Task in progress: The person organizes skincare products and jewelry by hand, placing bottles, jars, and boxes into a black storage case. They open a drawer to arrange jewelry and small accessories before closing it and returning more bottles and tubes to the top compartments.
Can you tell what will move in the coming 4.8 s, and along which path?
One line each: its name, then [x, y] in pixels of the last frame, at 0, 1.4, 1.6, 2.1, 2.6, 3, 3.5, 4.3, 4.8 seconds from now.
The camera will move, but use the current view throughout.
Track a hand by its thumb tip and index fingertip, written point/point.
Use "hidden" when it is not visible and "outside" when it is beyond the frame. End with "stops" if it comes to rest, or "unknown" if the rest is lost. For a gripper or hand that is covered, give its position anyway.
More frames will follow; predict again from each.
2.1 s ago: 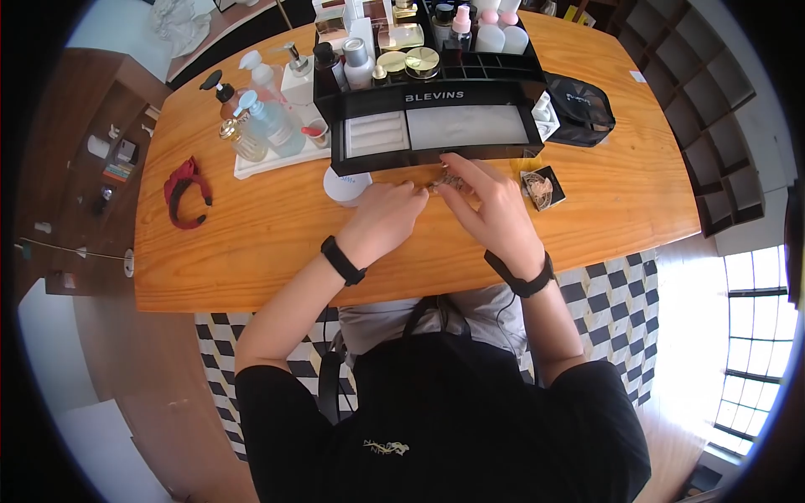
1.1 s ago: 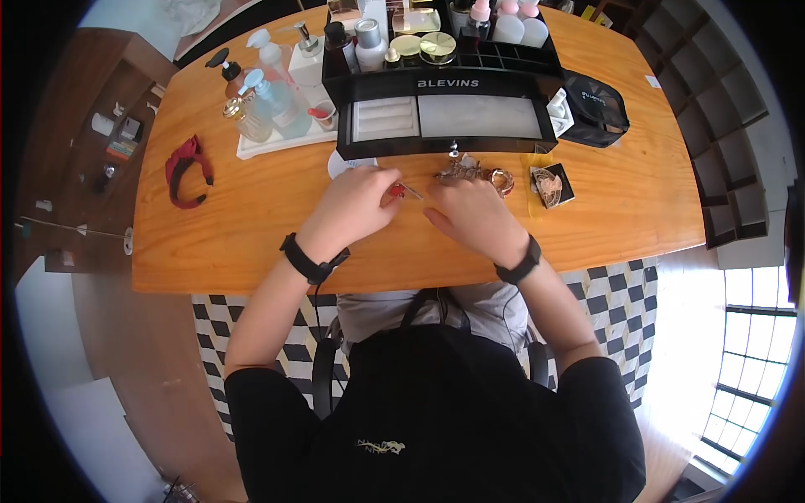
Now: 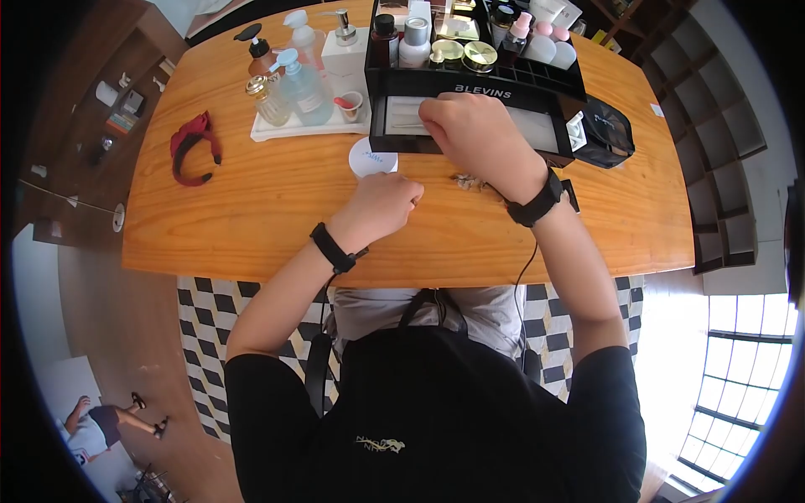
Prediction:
thin silver hair pin: [407, 126] [429, 134] stops
red hair clip: hidden [415, 195] [415, 195] [415, 195] [411, 209] [439, 188] [441, 116] [420, 112] [420, 112]
left hand: [409, 203]/[406, 203] [417, 115]/[415, 114] [415, 112]/[416, 111] [410, 200]/[409, 191] [408, 212]/[403, 207] [431, 184]/[428, 183] [427, 108]/[425, 107] [380, 132]/[377, 114] [455, 219]/[457, 197]
right hand: [431, 120]/[433, 118] [541, 170]/[550, 155] [541, 172]/[550, 155] [541, 175]/[549, 155] [536, 182]/[549, 161] [534, 184]/[548, 162] [537, 186]/[549, 163] [542, 185]/[557, 165] [567, 212]/[574, 198]

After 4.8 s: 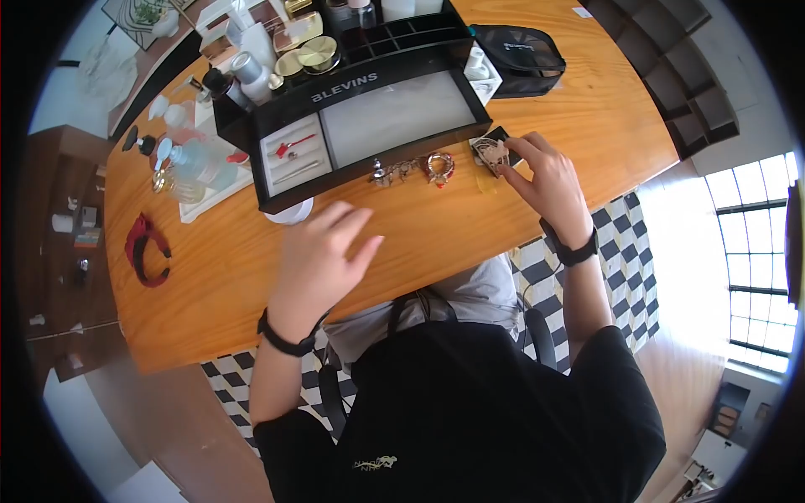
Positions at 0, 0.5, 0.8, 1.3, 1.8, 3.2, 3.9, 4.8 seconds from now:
red and silver bead bracelet: [439, 167] [437, 176] [426, 210] [364, 120] [371, 121] [371, 121] hidden hidden
silver charm jewelry piece: [395, 172] [399, 175] [387, 202] [396, 208] [418, 224] [432, 96] hidden hidden
round white jar: [289, 210] [289, 210] [289, 210] [289, 210] [289, 210] [289, 210] [289, 210] [255, 227]
left hand: [371, 236]/[363, 212] [389, 214]/[393, 182] [376, 223]/[377, 204] [378, 231]/[384, 207] [398, 223]/[404, 212] [285, 185]/[247, 163] [279, 162]/[236, 159] [277, 242]/[240, 210]
right hand: [502, 169]/[505, 150] [439, 193]/[437, 168] [435, 215]/[419, 191] [359, 131]/[364, 103] [427, 202]/[426, 173] [510, 115]/[516, 109] [499, 164]/[505, 154] [321, 188]/[321, 170]

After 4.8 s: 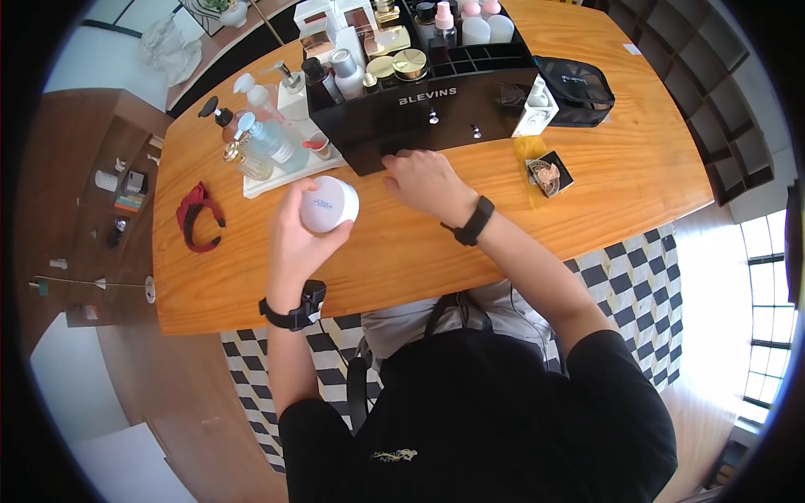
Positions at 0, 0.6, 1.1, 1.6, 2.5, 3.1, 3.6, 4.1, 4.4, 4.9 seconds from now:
round white jar: [328, 205] [406, 180] [409, 193] [409, 193] hidden hidden hidden hidden hidden hidden
small black drawer: [384, 153] [408, 198] [408, 194] [392, 161] [389, 150] stops
small black drawer: [475, 130] [475, 130] [475, 130] [475, 130] [475, 130] [475, 130] [475, 131] [483, 145] [485, 156] [480, 163]
black card with rose-gold accessory: [548, 175] [548, 175] [548, 175] [548, 175] [548, 175] [548, 175] [551, 170] [554, 174] [575, 138] [476, 157]
left hand: [345, 223]/[317, 188] [393, 197]/[412, 154] [394, 209]/[410, 168] [349, 262]/[333, 238] [378, 256]/[371, 238] [474, 183]/[475, 136] [492, 167]/[479, 129] [500, 213]/[491, 169] [505, 235]/[497, 191] [504, 242]/[498, 195]
right hand: [390, 184]/[392, 168] [407, 264]/[411, 241] [408, 266]/[414, 243] [393, 212]/[398, 186] [469, 187]/[482, 168] [565, 184]/[586, 171] [553, 184]/[570, 162] [552, 189]/[567, 170] [570, 159]/[581, 128] [481, 167]/[495, 154]

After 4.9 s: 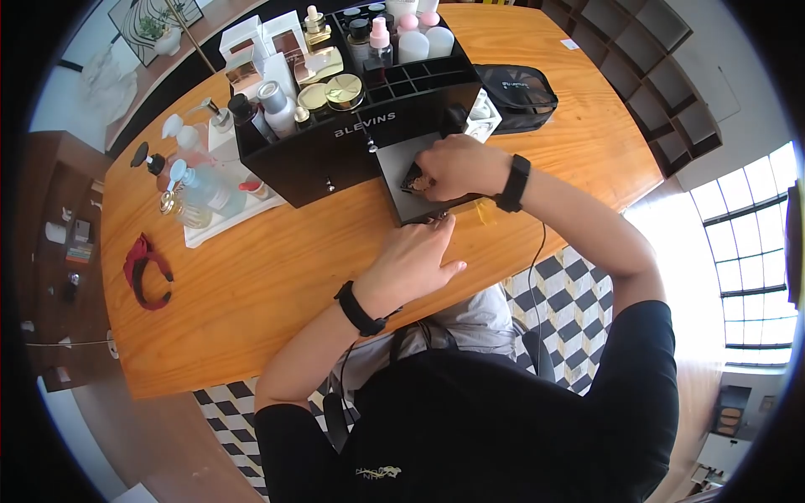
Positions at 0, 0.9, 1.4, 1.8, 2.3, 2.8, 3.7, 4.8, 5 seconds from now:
small black drawer: [421, 186] [421, 186] [421, 186] [421, 186] [421, 186] [421, 186] [421, 186] [417, 171] [412, 159]
black card with rose-gold accessory: [419, 180] [434, 186] stops
small plastic packet of black hairpins: [490, 182] [491, 186] [488, 147] [408, 170] [408, 170] [408, 170] [408, 170] hidden hidden
sheer yellow ribbon bow: [479, 209] [479, 209] [479, 209] [479, 209] [479, 209] [504, 156] [448, 95] [414, 172] hidden
left hand: [459, 265]/[447, 217] [464, 279]/[459, 226] [421, 304]/[407, 262] [424, 321]/[411, 279] [425, 324]/[416, 281] [428, 322]/[419, 279] [416, 326]/[403, 284] [393, 321]/[376, 283] [390, 322]/[373, 283]
right hand: [426, 190]/[438, 173] [496, 189]/[500, 175] [504, 145]/[498, 135] [437, 147]/[429, 143] [490, 192]/[478, 157] [508, 167]/[510, 164] [452, 64]/[457, 62] [454, 188]/[472, 178] [435, 159]/[452, 157]

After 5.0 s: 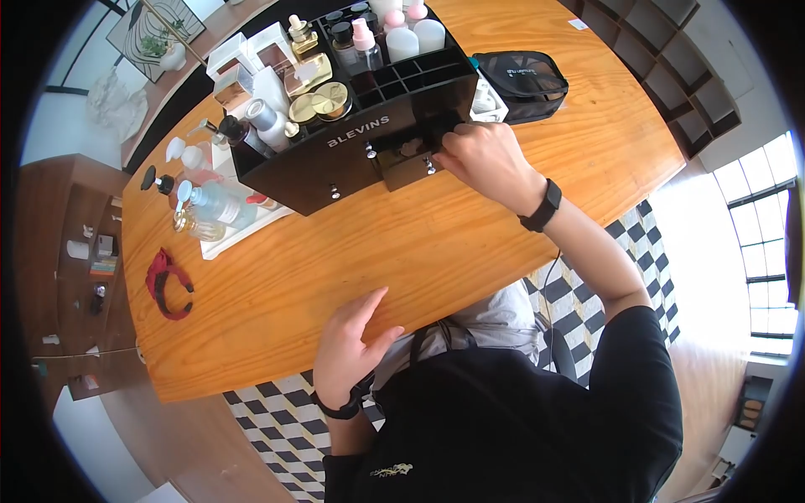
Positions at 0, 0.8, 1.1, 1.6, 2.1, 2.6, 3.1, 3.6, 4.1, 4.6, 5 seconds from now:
small cup with red applicator: [262, 200] [262, 200] [262, 200] [262, 200] [262, 193] [251, 205] [191, 305] [186, 296] [181, 304] [176, 312] [176, 312]
left hand: [400, 328]/[382, 290] [390, 329]/[369, 291] [324, 324]/[297, 289] [189, 234]/[166, 212] [264, 200]/[256, 202] [261, 213]/[248, 205] [204, 302]/[193, 298] [197, 299]/[187, 292] [193, 287]/[170, 268] [190, 222]/[171, 209] [188, 234]/[173, 221]
right hand: [440, 159]/[457, 155] [429, 153]/[447, 154] [444, 189]/[459, 182] [456, 230]/[464, 220] [461, 257]/[466, 243] [457, 260]/[462, 247] [414, 280]/[413, 263] [378, 305]/[377, 289] [327, 314]/[321, 294] [189, 230]/[161, 196] [191, 206]/[188, 188]

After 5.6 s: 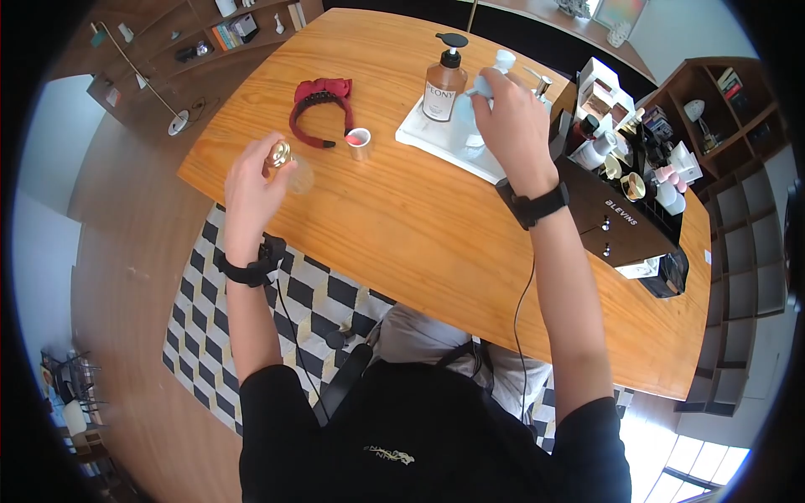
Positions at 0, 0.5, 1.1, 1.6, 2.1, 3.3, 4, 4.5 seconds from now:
glass perfume bottle with gold cap: [289, 167] [325, 159] [324, 156] stops
light blue pump bottle: [469, 123] [389, 151] [380, 118] stops
white square soap dispenser: [540, 104] [540, 104] [521, 116] [527, 119] [518, 142] [464, 166] [455, 159] [455, 159]
pink foam pump bottle: [499, 68] [499, 68] [499, 68] [499, 68] [491, 86] [400, 178] [412, 187] [387, 176]
brown Peony pump bottle: [443, 88] [443, 88] [443, 88] [443, 88] [443, 88] [443, 88] [444, 89] [388, 44]
left hand: [291, 164]/[280, 138] [324, 156]/[316, 132] [325, 151]/[317, 125] [481, 90]/[473, 52] [512, 63]/[505, 46] [379, 159]/[386, 120] [414, 170]/[427, 142] [356, 188]/[349, 135]
right hand: [478, 97]/[485, 89] [389, 122]/[395, 115] [496, 61]/[495, 58] [534, 83]/[533, 87] [539, 92]/[538, 94] [464, 120]/[474, 118] [449, 58]/[454, 40] outside

